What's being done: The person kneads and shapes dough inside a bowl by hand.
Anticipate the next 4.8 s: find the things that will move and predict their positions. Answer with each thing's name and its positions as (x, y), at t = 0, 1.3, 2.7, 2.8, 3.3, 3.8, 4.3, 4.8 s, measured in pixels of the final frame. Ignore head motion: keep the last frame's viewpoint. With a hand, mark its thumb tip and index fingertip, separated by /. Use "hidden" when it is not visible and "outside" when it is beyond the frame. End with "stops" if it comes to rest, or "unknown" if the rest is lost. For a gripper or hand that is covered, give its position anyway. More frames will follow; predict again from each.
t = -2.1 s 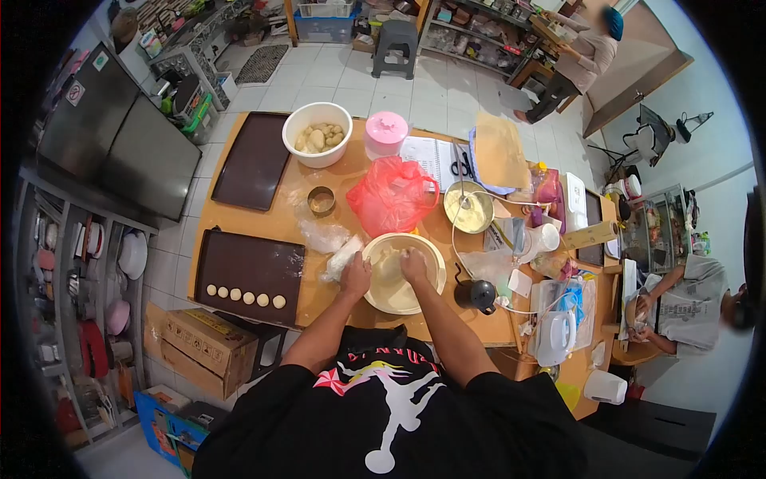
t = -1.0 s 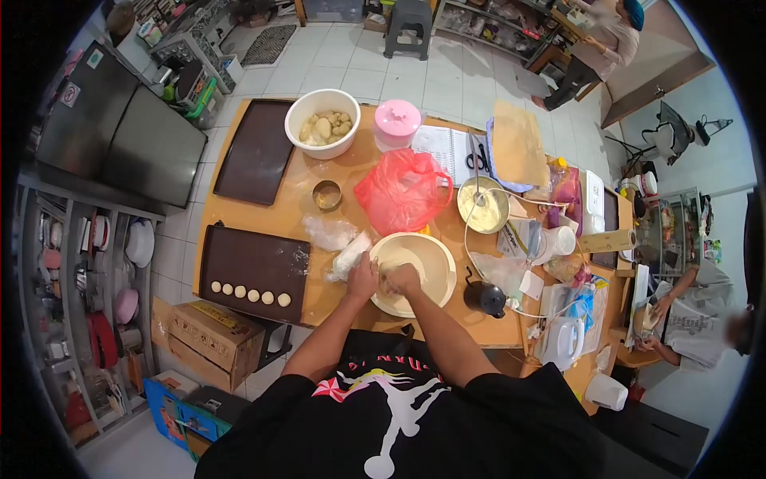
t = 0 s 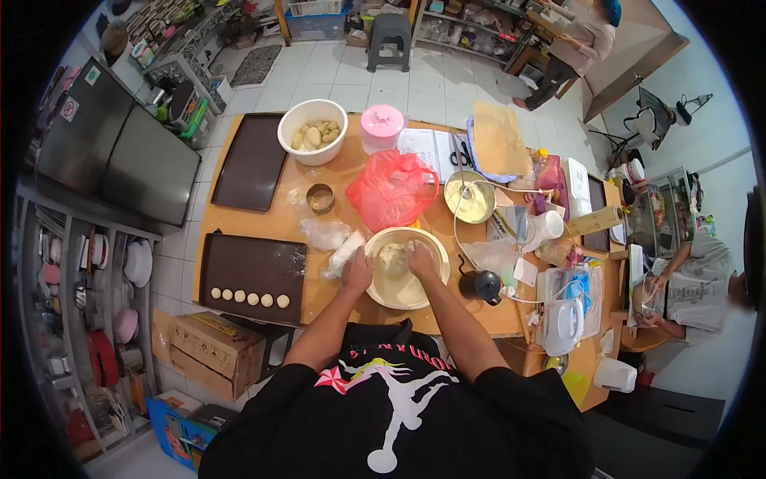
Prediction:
large lump of pale dough: (393, 259) (384, 266) (407, 277) (405, 282) (406, 269) (401, 283) (404, 267) (404, 263)
left hand: (370, 257)/(364, 253) (369, 253)/(361, 251) (369, 254)/(361, 251) (370, 255)/(362, 252) (371, 255)/(363, 253) (377, 258)/(360, 244) (407, 263)/(400, 259) (392, 249)/(393, 254)
right hand: (408, 245)/(410, 245) (381, 263)/(386, 266) (393, 283)/(401, 276) (396, 285)/(403, 280) (394, 262)/(399, 262) (402, 279)/(411, 268) (411, 257)/(415, 248) (422, 251)/(421, 250)

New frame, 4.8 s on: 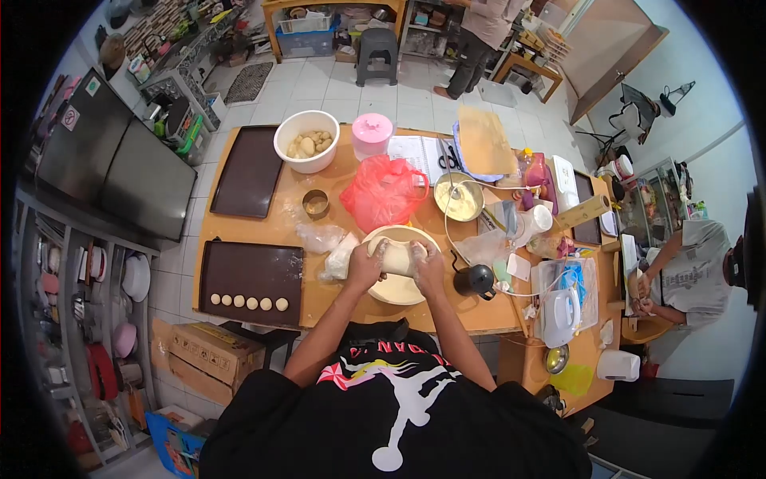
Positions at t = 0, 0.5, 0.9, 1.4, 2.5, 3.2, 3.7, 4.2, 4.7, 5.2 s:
large lump of pale dough: (397, 257) (410, 258) (400, 260) (388, 249) (396, 250) (402, 251) (400, 248) (415, 249) (400, 255) (405, 257)
left hand: (386, 243)/(387, 249) (392, 240)/(407, 253) (384, 244)/(403, 243) (373, 236)/(379, 238) (378, 239)/(390, 239) (387, 235)/(396, 237) (397, 240)/(395, 241) (395, 239)/(413, 249) (382, 241)/(412, 238) (404, 252)/(404, 246)
right hand: (414, 245)/(414, 245) (432, 239)/(415, 238) (413, 236)/(415, 236) (388, 254)/(397, 249) (403, 256)/(410, 248) (421, 245)/(406, 242) (419, 237)/(413, 236) (436, 226)/(420, 231) (418, 231)/(413, 230) (406, 246)/(406, 245)

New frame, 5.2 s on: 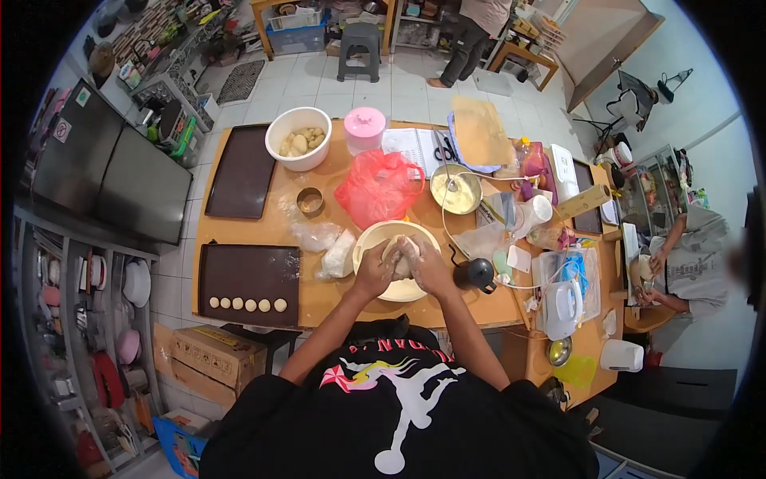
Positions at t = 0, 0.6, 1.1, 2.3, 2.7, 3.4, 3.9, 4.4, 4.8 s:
large lump of pale dough: (401, 255) (400, 255) (399, 256) (397, 247) (404, 259) (390, 244) (405, 246) (406, 248) (408, 263)
left hand: (399, 250)/(400, 243) (378, 237)/(387, 242) (385, 235)/(397, 223) (369, 224)/(381, 228) (379, 230)/(399, 230) (365, 233)/(383, 234) (377, 229)/(388, 232) (391, 239)/(399, 232) (410, 257)/(399, 255)
right hand: (402, 243)/(402, 242) (431, 240)/(424, 250) (419, 233)/(393, 234) (427, 233)/(418, 236) (424, 240)/(397, 246) (392, 247)/(404, 232) (431, 233)/(410, 238) (426, 229)/(419, 231) (419, 243)/(403, 249)

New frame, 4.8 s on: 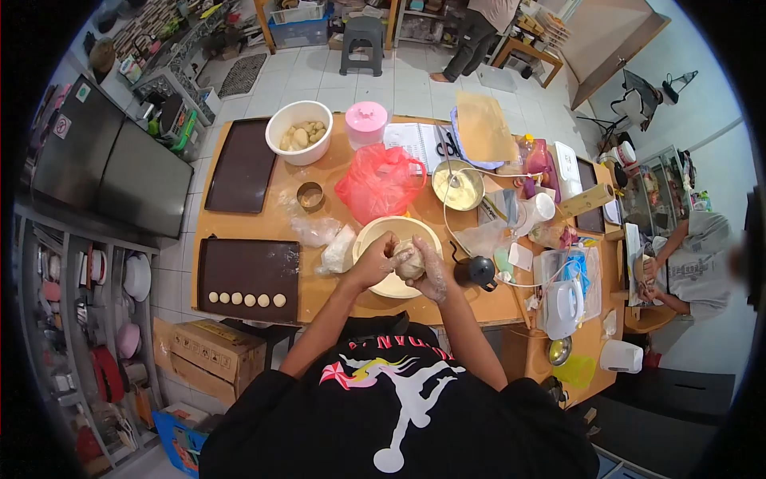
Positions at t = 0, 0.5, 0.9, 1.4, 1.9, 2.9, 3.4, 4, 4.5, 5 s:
large lump of pale dough: (408, 260) (407, 258) (399, 260) (399, 268) (394, 256) (405, 257) (397, 281) (390, 284) (390, 279) (388, 260)
left hand: (410, 254)/(399, 251) (376, 241)/(371, 238) (371, 237)/(359, 226) (365, 239)/(359, 232) (364, 240)/(359, 233) (366, 240)/(360, 233) (366, 240)/(359, 233) (367, 239)/(361, 231) (369, 241)/(362, 233) (369, 241)/(363, 236)
right hand: (419, 240)/(403, 246) (399, 257)/(408, 244) (390, 266)/(391, 250) (385, 267)/(393, 263) (381, 254)/(392, 248) (393, 247)/(398, 256) (406, 270)/(410, 268) (403, 287)/(404, 273) (383, 275)/(389, 273) (389, 246)/(398, 247)

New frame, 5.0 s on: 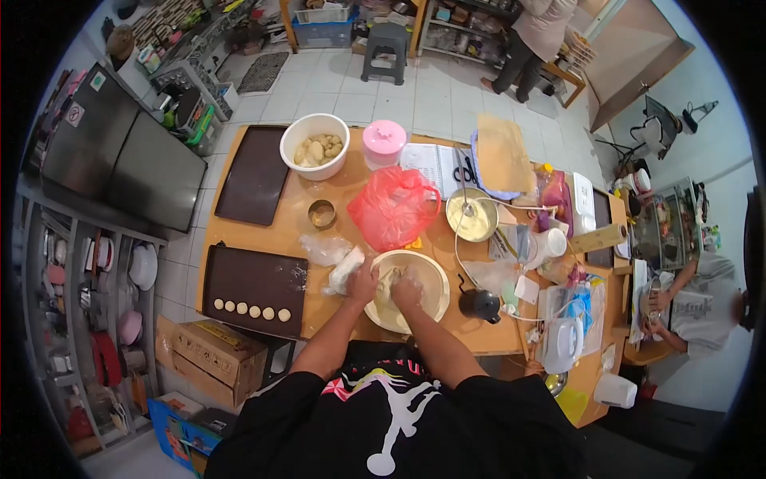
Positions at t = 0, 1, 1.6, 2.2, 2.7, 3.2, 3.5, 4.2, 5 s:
large lump of pale dough: (395, 285) (410, 306) (401, 288) (401, 288) (405, 297) (390, 305) (387, 299) (393, 288) (393, 309)
right hand: (397, 272)/(406, 273) (407, 312)/(414, 308) (393, 287)/(399, 286) (415, 278)/(416, 279) (401, 299)/(404, 293) (388, 308)/(393, 309) (384, 284)/(388, 289) (407, 267)/(404, 263) (395, 316)/(398, 312)

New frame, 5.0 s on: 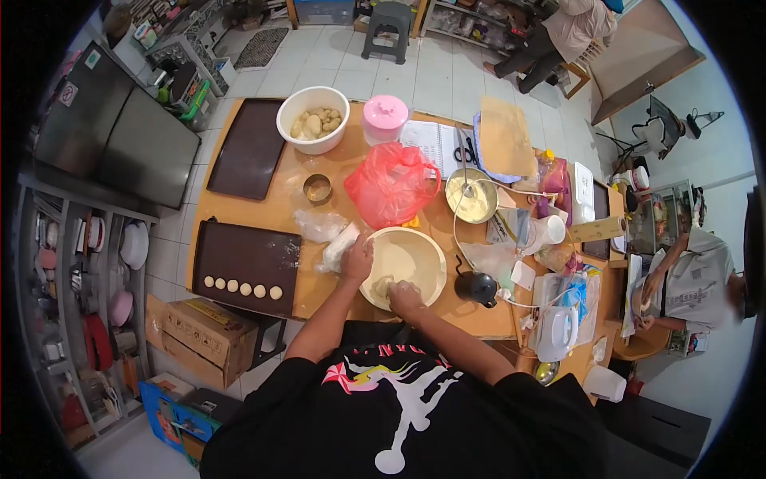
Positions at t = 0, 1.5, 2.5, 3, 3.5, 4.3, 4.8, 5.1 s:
large lump of pale dough: (388, 289) (390, 293) (384, 260) (388, 262) (390, 297) (387, 263) (392, 262) (390, 280)
right hand: (390, 296)/(393, 292) (404, 297)/(403, 290) (385, 249)/(381, 252) (399, 248)/(402, 241) (399, 307)/(401, 301) (393, 246)/(391, 253) (400, 252)/(403, 248) (378, 282)/(388, 274)

